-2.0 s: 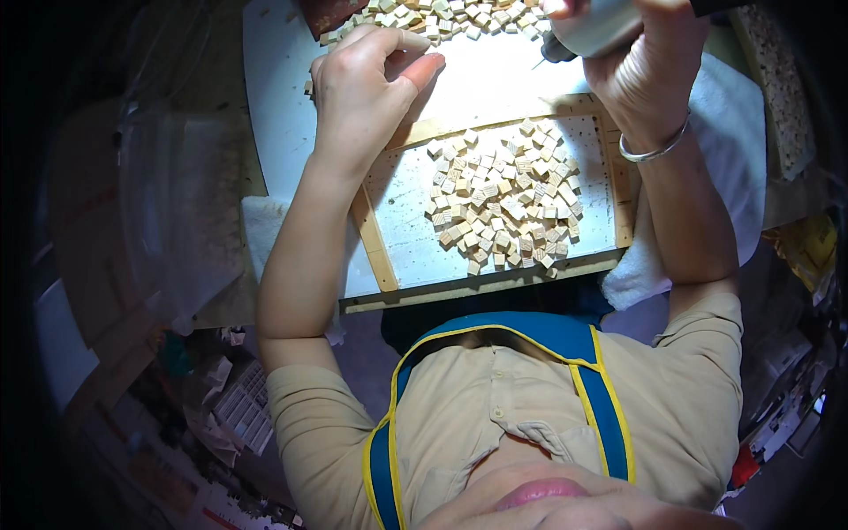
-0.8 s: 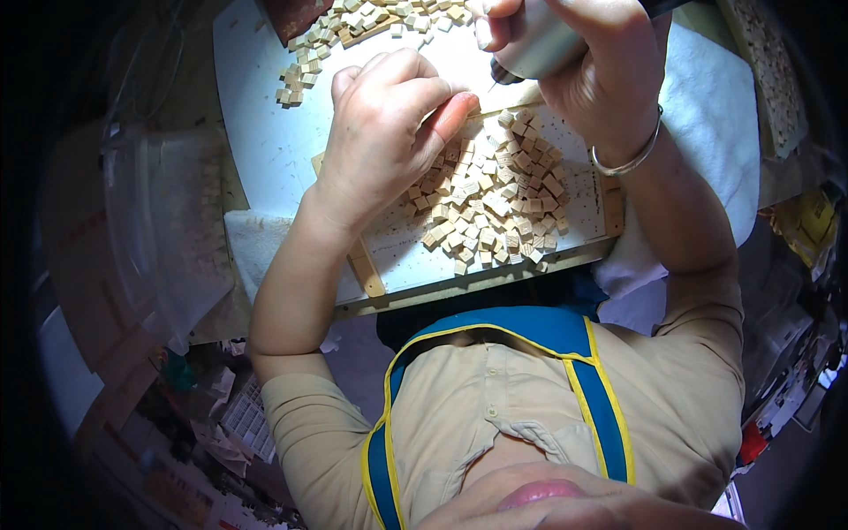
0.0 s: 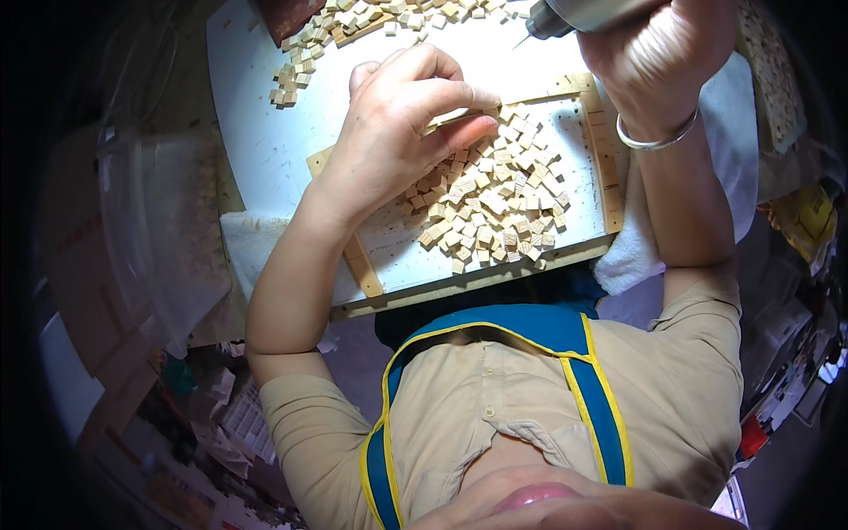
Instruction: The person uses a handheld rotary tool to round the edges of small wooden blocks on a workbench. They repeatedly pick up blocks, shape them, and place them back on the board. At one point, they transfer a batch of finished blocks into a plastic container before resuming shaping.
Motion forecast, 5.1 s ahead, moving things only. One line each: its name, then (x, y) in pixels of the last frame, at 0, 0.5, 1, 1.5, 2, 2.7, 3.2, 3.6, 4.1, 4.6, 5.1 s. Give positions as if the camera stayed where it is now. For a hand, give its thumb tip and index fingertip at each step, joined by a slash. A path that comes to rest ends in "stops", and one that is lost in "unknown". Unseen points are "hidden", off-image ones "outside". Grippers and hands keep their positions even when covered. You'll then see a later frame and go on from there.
handheld rotary tool: (590, 11) (578, 14) (556, 29) (524, 52) (514, 55) (519, 50) (568, 4) outside outside (680, 7) (688, 20)
clear plastic container: (162, 232) (162, 232) (162, 232) (162, 232) (162, 232) (162, 232) (162, 232) (162, 232) (162, 232) (172, 179) (169, 170)
small wooden block: (498, 113) (481, 100) (467, 102) (468, 101) (471, 101) (470, 100) hidden hidden hidden hidden hidden
left hand: (479, 121)/(491, 105) (477, 117)/(475, 97) (467, 118)/(458, 97) (465, 117)/(459, 95) (468, 117)/(458, 98) (466, 117)/(452, 97) (468, 107)/(460, 88) (419, 183)/(401, 160) (232, 231)/(182, 208) (137, 262)/(140, 261) (131, 258)/(129, 250)

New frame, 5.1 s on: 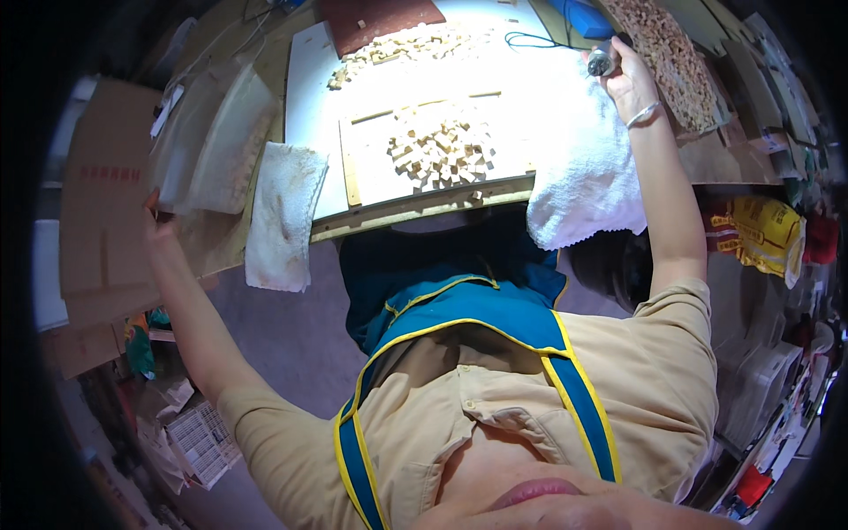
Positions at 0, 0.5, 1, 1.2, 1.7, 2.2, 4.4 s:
handheld rotary tool: (603, 60) (600, 71) (589, 71) stops
clear plastic container: (212, 143) (183, 160) (347, 318) (374, 323) (438, 294) (445, 267) (459, 256)
batch of small wooden blocks: (441, 150) (441, 150) (441, 150) (441, 150) (441, 150) (441, 150) (386, 179)
left hand: (155, 191)/(155, 186) (116, 236)/(118, 228) (210, 343)/(210, 321) (261, 314)/(271, 298) (339, 240)/(352, 243) (357, 245)/(359, 239) (398, 279)/(369, 230)
right hand: (610, 38)/(614, 49) (611, 65)/(621, 57) (474, 291)/(441, 210) (477, 313)/(441, 264) (561, 283)/(520, 262) (541, 247)/(535, 225) (383, 186)/(337, 163)

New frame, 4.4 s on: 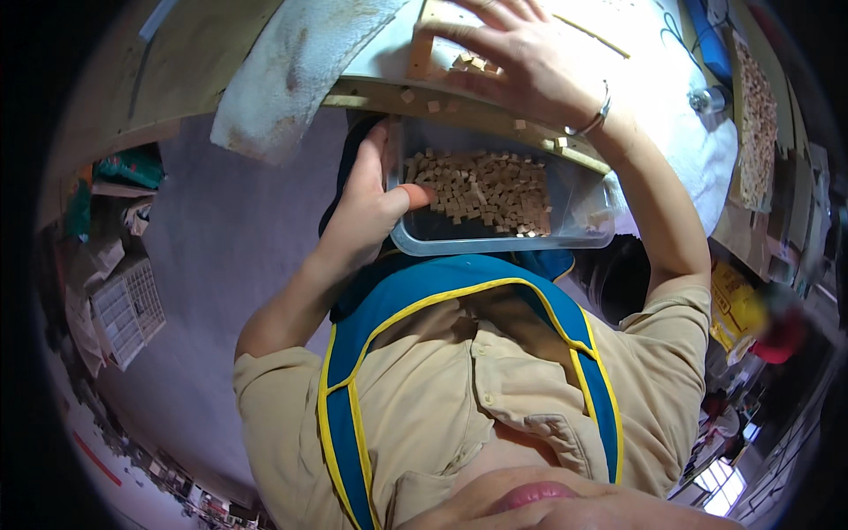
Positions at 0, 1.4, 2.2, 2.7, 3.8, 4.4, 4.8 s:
clear plastic container: (497, 192) (492, 188) (492, 191) (493, 191) (487, 194) (469, 256) (264, 35)
batch of small wooden blocks: (477, 66) (528, 99) (527, 145) (491, 182) (482, 188) (472, 306) (269, 54)
left hand: (421, 192)/(404, 117) (424, 189)/(418, 117) (420, 187)/(418, 120) (418, 186)/(417, 120) (408, 172)/(415, 123) (294, 269)/(296, 146) unknown
right hand: (462, 73)/(426, 16) (496, 119)/(485, 69) (557, 205)/(527, 159) (554, 185)/(529, 141) (563, 251)/(558, 226) (550, 349)/(565, 348) (401, 140)/(404, 135)

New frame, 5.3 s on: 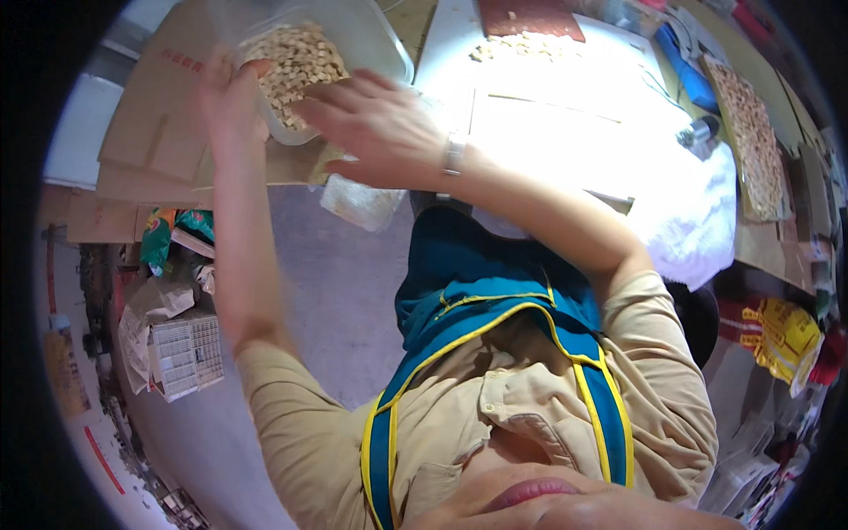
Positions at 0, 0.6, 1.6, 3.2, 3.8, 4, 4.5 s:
handheld rotary tool: (698, 131) (698, 131) (706, 141) (675, 82) (671, 83) stops
clear plastic container: (315, 64) (353, 57) (347, 36) stops
batch of small wooden blocks: (294, 69) (352, 58) hidden hidden hidden hidden hidden
heap of small wooden blocks: (527, 49) (527, 49) (527, 49) (531, 55) (525, 55) (510, 53) (533, 84)
left hand: (255, 66)/(241, 42) (297, 23)/(306, 5) (512, 103)/(523, 89) (566, 76)/(572, 64) (575, 88)/(579, 62) (599, 90)/(596, 57) (572, 38)/(555, 33)
right hand: (327, 151)/(304, 108) (731, 125)/(736, 114) (718, 128)/(711, 134) (701, 63)/(689, 68) (694, 63)/(685, 68) stops

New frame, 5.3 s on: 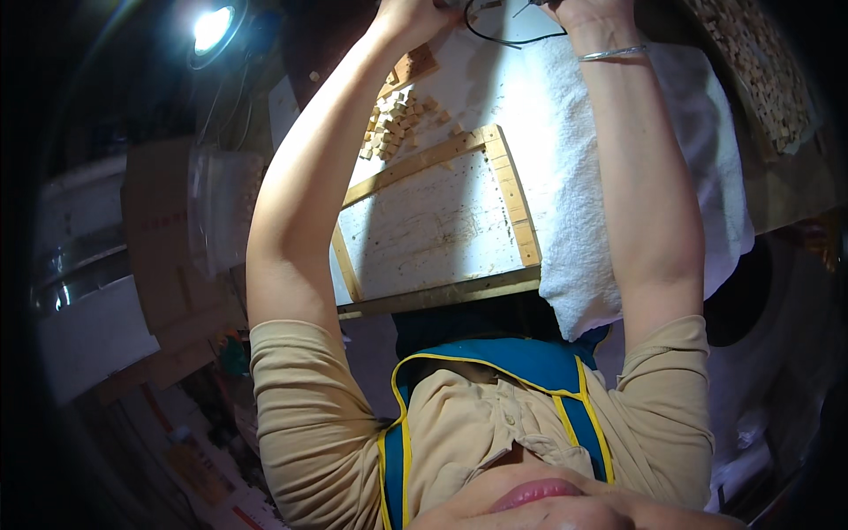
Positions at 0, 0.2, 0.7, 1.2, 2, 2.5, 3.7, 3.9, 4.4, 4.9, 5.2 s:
heap of small wooden blocks: (395, 122) (395, 122) (395, 122) (395, 122) (395, 122) (395, 122) (395, 122) (395, 113) (395, 113) (356, 129) (356, 129)
left hand: (457, 17)/outside (452, 19)/outside (458, 15)/(452, 4) (466, 13)/outside (456, 1)/outside outside (296, 129)/(292, 114) (336, 145)/(330, 123) (358, 124)/(336, 92) (397, 141)/(386, 119) (450, 129)/(459, 115)

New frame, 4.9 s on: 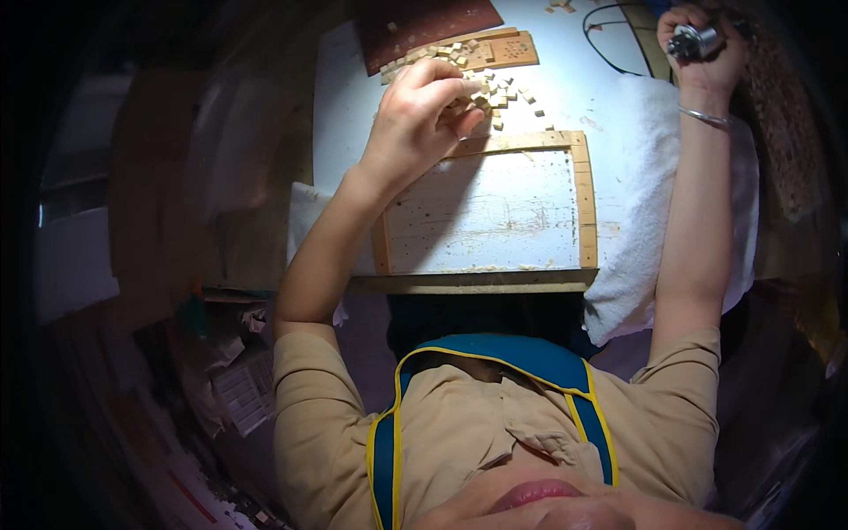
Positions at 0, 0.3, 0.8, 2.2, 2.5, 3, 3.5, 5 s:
handheld rotary tool: (698, 42) (677, 41) (630, 48) (591, 38) (593, 44) (577, 69) (537, 91) hidden
small stained white towel: (315, 245) (315, 245) (315, 245) (317, 256) (328, 251) (330, 227) stops
left hand: (477, 115)/(478, 90) (529, 122)/(542, 111) (497, 141)/(500, 125) (348, 226)/(343, 202) (369, 260)/(367, 233) (502, 159)/(488, 121) (506, 159)/(506, 130) (576, 199)/(574, 152)
right hand: (725, 18)/(713, 20) (712, 6)/(700, 15) outside outside/(623, 34) outside/(624, 30) outside/(604, 23) (559, 2)/(538, 14) unknown

